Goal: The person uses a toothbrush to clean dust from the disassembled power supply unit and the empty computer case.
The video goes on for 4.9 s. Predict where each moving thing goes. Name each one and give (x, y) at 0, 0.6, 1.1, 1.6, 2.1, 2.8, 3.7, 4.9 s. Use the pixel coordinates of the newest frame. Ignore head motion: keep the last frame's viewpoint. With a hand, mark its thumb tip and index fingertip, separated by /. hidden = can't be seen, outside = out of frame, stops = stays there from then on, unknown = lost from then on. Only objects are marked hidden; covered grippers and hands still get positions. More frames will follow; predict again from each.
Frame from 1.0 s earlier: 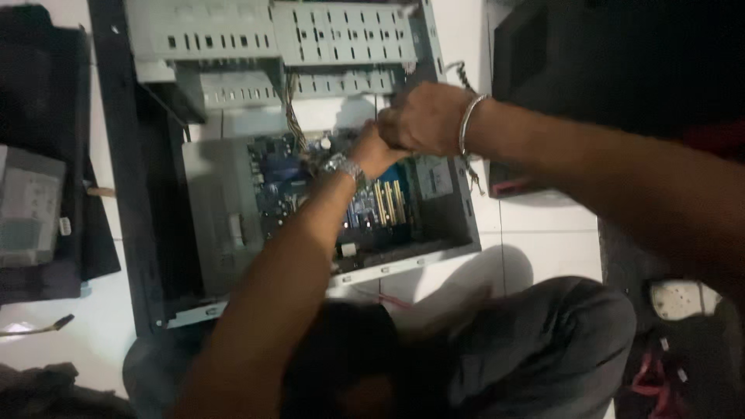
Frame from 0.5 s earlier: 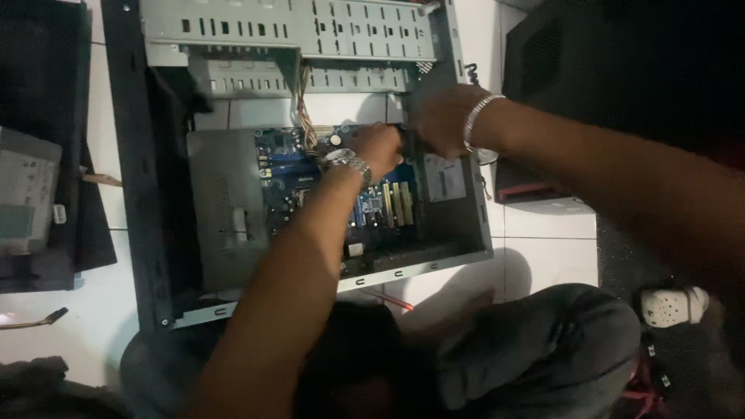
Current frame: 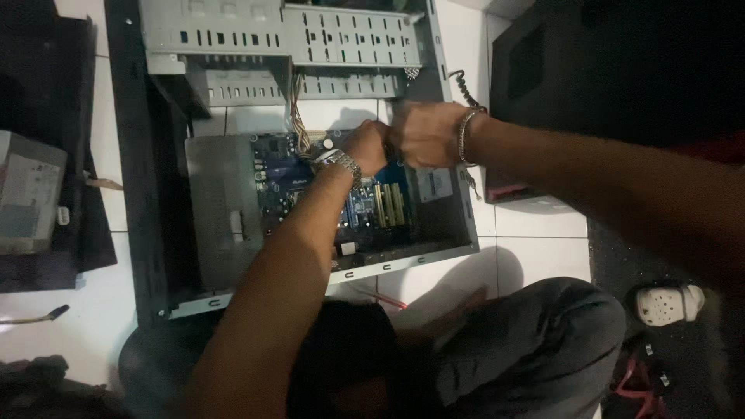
screwdriver with black and red handle: (390, 142) (397, 132) (404, 130) (403, 131) (406, 131) (406, 127) (407, 133) (586, 206)
left hand: (390, 152)/(393, 155) (413, 149)/(413, 148) (415, 151)/(410, 149) (409, 156)/(406, 141) (419, 154)/(408, 144) (424, 154)/(408, 148) (431, 157)/(405, 138) (399, 162)/(401, 158)
right hand: (416, 153)/(429, 142) (407, 138)/(404, 127) (422, 138)/(435, 139) (415, 147)/(430, 146) (411, 135)/(426, 137) (415, 138)/(430, 139) (418, 141)/(429, 146) (606, 222)/(617, 210)

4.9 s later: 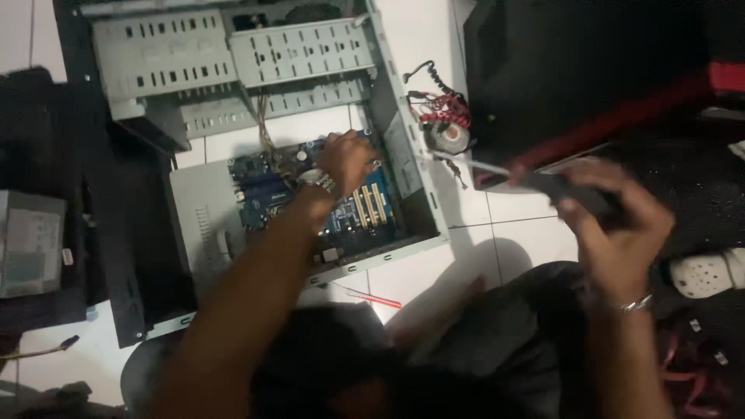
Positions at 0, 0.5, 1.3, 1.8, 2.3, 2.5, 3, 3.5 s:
screwdriver with black and red handle: (538, 183) (539, 202) (541, 197) (531, 195) (536, 225) (524, 225) (388, 199) (390, 217)
left hand: (376, 166)/(378, 162) (389, 151)/(388, 151) (447, 263)/(445, 275) (466, 267)/(462, 275) (314, 291)/(297, 280) (324, 287)/(309, 278) (313, 257)/(307, 261) (295, 176)/(288, 168)
right hand: (559, 196)/(569, 182) (565, 214)/(567, 199) (572, 210)/(573, 191) (561, 209)/(561, 194) (592, 220)/(595, 204) (594, 226)/(595, 203) (404, 200)/(426, 177) (410, 206)/(420, 189)

